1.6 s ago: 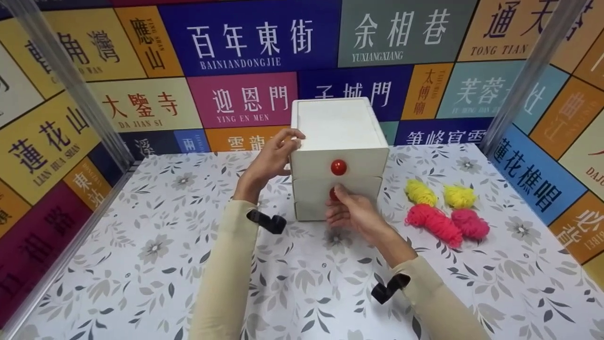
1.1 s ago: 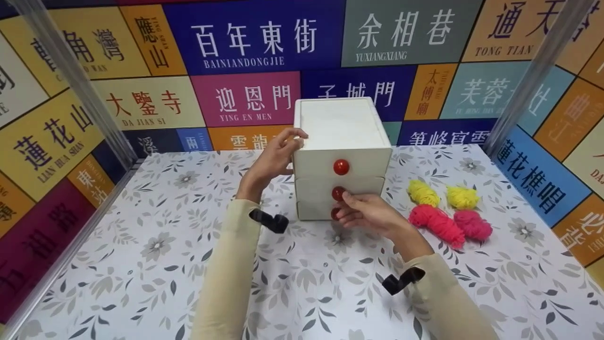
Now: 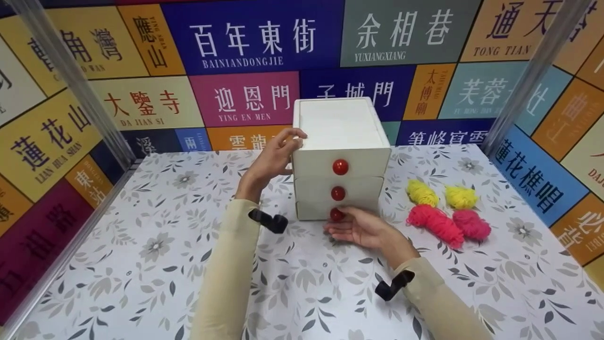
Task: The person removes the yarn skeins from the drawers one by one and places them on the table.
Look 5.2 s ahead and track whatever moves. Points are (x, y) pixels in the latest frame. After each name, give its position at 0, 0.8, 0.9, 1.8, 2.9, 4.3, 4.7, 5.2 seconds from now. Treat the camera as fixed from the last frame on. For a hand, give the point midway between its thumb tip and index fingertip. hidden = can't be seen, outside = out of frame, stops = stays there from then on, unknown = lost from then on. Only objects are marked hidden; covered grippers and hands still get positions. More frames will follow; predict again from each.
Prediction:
white drawer with red knob: (332, 212) (334, 213) (334, 214) (338, 224) (341, 244) (342, 272) stops
right hand: (341, 208) (341, 211) (341, 212) (338, 230) (344, 250) (346, 286) (347, 292) (349, 271)

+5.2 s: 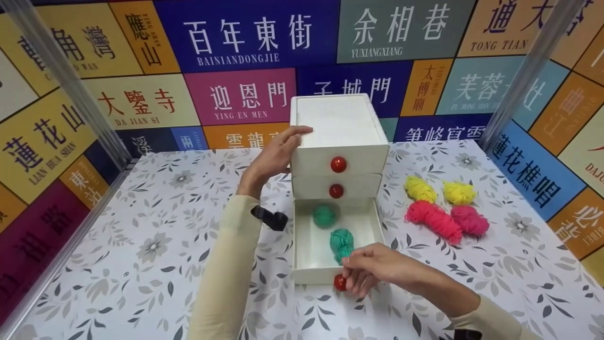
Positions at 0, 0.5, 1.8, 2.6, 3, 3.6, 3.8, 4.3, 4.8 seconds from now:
round green yarn ball: (324, 216) (324, 216) (319, 226) (322, 226) (330, 221) (357, 213) (371, 206) (401, 206) (420, 220)
right hand: (348, 269) (341, 225) (324, 221) (328, 219) (336, 216) (363, 206) (376, 200) (408, 198) (426, 214)

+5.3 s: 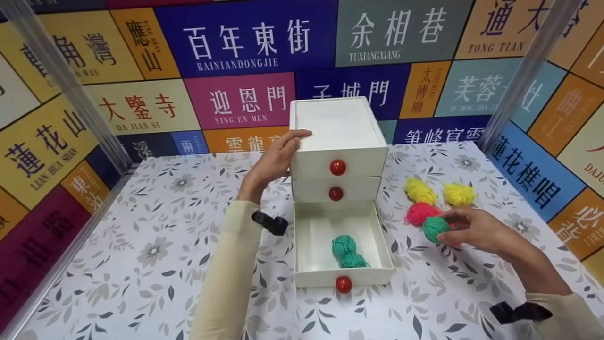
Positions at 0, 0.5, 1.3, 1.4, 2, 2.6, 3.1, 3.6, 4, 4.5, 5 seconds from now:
round green yarn ball: (435, 229) (442, 243) stops
right hand: (440, 224) (448, 239) (445, 230) (443, 226) (416, 221) (385, 218) (362, 221) (351, 228) (346, 239) (346, 245) (348, 228)

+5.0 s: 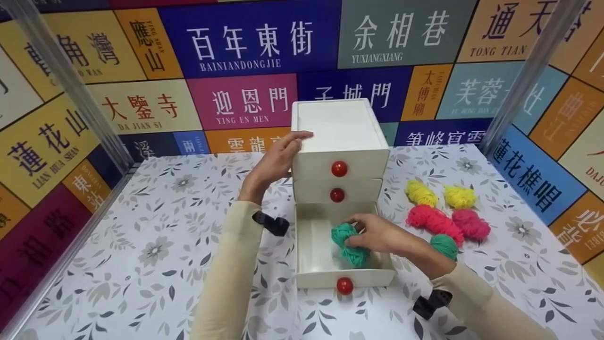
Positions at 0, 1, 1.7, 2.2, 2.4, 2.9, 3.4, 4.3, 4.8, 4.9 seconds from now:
oblong green yarn skein: (350, 245) (401, 233) (454, 238) (489, 245) (496, 252) stops
right hand: (349, 229) (400, 213) (455, 216) (491, 227) (496, 233) (493, 238) (485, 232) (425, 234) (395, 251) (390, 255)

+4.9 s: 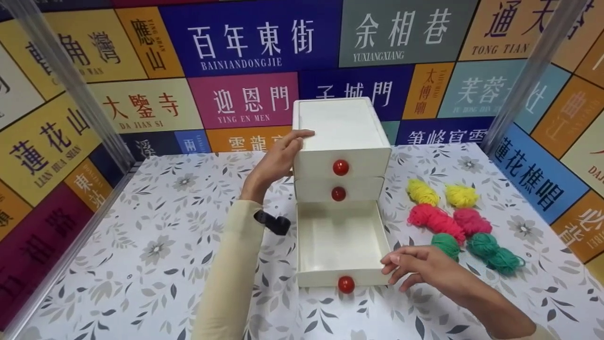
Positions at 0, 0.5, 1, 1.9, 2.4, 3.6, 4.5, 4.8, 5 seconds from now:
white drawer with red knob: (346, 275) (346, 275) (346, 275) (344, 273) (342, 259) (343, 235) (338, 216) stops
right hand: (392, 254) (375, 275) (356, 288) (345, 284) (342, 270) (342, 244) (338, 222) (337, 218) (338, 216)

